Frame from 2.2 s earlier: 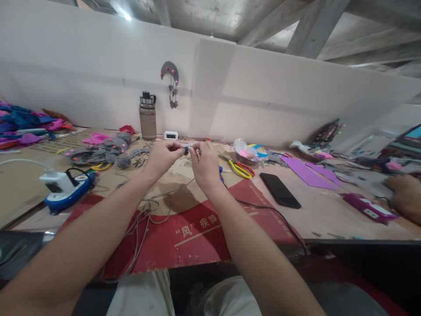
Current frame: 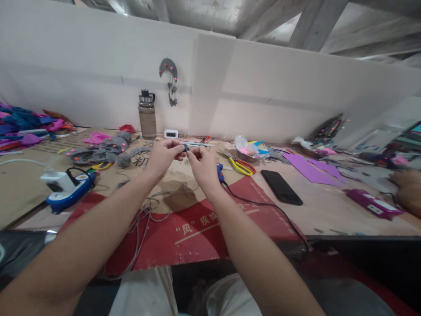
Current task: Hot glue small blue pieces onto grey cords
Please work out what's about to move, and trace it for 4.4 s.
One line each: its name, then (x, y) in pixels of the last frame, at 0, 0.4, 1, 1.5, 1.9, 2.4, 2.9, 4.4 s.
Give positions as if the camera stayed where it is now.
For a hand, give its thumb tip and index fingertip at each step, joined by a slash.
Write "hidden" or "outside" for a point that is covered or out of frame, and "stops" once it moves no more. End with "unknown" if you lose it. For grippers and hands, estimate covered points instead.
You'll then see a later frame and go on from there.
blue hot glue gun: (220, 172) (220, 172) (220, 172) (220, 172) (220, 172) (213, 168) (208, 165) (197, 146)
small blue piece: (186, 148) (187, 148) (189, 150) (187, 148) (177, 137) (168, 134) (168, 134) (177, 141)
left hand: (186, 147)/(184, 148) (185, 146)/(184, 146) (190, 150)/(189, 150) (189, 146)/(187, 148) (175, 136)/(175, 137) (166, 132)/(167, 133) (169, 133)/(166, 137) (176, 140)/(177, 143)
right hand: (189, 151)/(189, 156) (191, 149)/(192, 151) (192, 148)/(192, 151) (190, 149)/(192, 148) (177, 160)/(170, 163) (197, 163)/(195, 167) (210, 170)/(208, 169) (198, 161)/(198, 151)

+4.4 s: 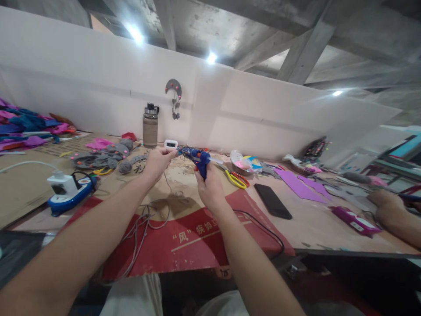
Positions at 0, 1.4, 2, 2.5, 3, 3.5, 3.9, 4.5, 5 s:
blue hot glue gun: (199, 159) (210, 167) (218, 181) stops
small blue piece: (180, 152) (178, 150) (185, 159) (189, 158) (188, 158) (187, 158) (188, 159) (193, 165) (190, 165)
left hand: (179, 151)/(179, 154) (177, 149)/(176, 152) (185, 155)/(186, 154) (190, 157)/(191, 156) (187, 157)/(189, 159) (186, 157)/(187, 160) (188, 158)/(188, 161) (194, 164)/(194, 163) (192, 165)/(190, 167)
right hand: (197, 172)/(198, 163) (207, 177)/(208, 176) (186, 160)/(192, 157) (193, 160)/(191, 163) (191, 159)/(187, 164) (190, 160)/(188, 166) (192, 160)/(192, 160) (196, 165)/(196, 169) (194, 167)/(191, 167)

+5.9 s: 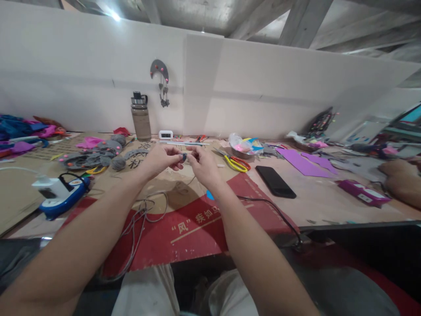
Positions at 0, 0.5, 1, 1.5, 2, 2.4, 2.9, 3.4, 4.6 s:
blue hot glue gun: (210, 168) (210, 168) (210, 168) (201, 166) (194, 143) (188, 145) (188, 146) (189, 146) (203, 161)
small blue piece: (184, 157) (179, 149) (170, 137) (163, 133) (165, 140) (166, 141) stops
left hand: (187, 158)/(185, 159) (179, 150)/(179, 150) (170, 139)/(170, 140) (163, 135)/(162, 135) (166, 140)/(164, 142) (167, 142)/(165, 144) (167, 143)/(167, 144) (168, 142)/(167, 144) (168, 141)/(168, 141)
right hand: (189, 155)/(186, 150) (183, 159)/(179, 162) (182, 161)/(180, 169) (204, 173)/(204, 173) (195, 161)/(192, 150) (192, 162)/(187, 155) (192, 163)/(188, 156) (192, 164)/(188, 157) (204, 165)/(206, 161)

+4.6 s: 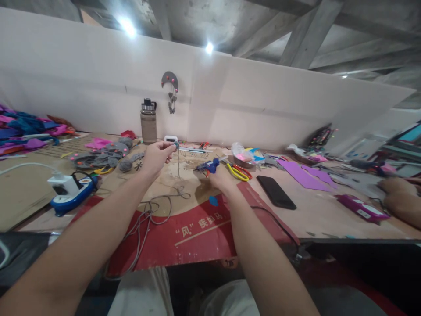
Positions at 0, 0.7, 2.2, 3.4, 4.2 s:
blue hot glue gun: (208, 168) (217, 176) stops
small blue piece: (177, 145) (184, 150) (189, 157) (184, 154) (189, 157)
left hand: (177, 146)/(177, 146) (183, 152)/(184, 151) (189, 157)/(188, 161) (182, 154)/(181, 156) (189, 155)/(188, 157)
right hand: (208, 171)/(211, 167) (189, 152)/(188, 153) (193, 151)/(192, 155) (188, 159)/(188, 159) (193, 155)/(191, 159)

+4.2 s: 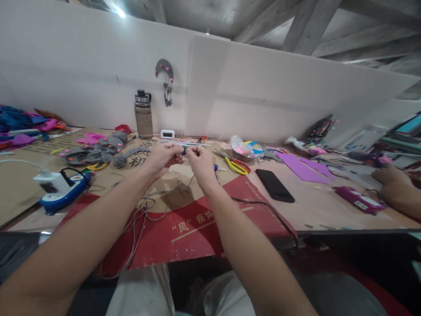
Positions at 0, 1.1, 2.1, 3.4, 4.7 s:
blue hot glue gun: (216, 169) (216, 169) (216, 169) (216, 169) (202, 167)
small blue piece: (184, 151) (185, 153) (185, 153) (181, 147) (156, 126)
left hand: (185, 149)/(183, 151) (185, 154)/(185, 156) (184, 153)/(187, 154) (181, 148)/(177, 147) (153, 128)/(151, 125)
right hand: (188, 149)/(187, 153) (190, 150)/(190, 152) (190, 151)/(188, 152) (184, 152)/(185, 156) (207, 175)/(207, 175)

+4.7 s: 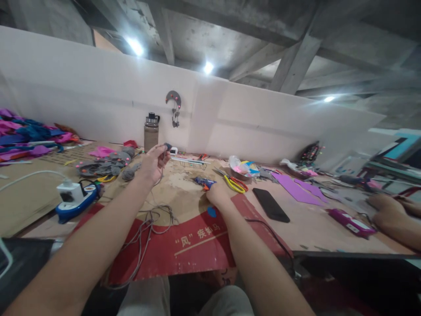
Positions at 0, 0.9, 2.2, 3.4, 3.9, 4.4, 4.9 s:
blue hot glue gun: (205, 183) (204, 165) (202, 168) (215, 189) stops
small blue piece: (168, 147) (178, 155) (179, 156) (186, 160) (187, 162) stops
left hand: (166, 148)/(164, 146) (177, 155)/(176, 156) (180, 157)/(177, 157) (186, 160)/(184, 160) (187, 162)/(186, 162) stops
right hand: (209, 192)/(209, 192) (200, 177)/(199, 172) (199, 179)/(199, 172) (186, 163)/(188, 163) (188, 164)/(188, 166) (187, 163)/(187, 167) (189, 163)/(189, 163)

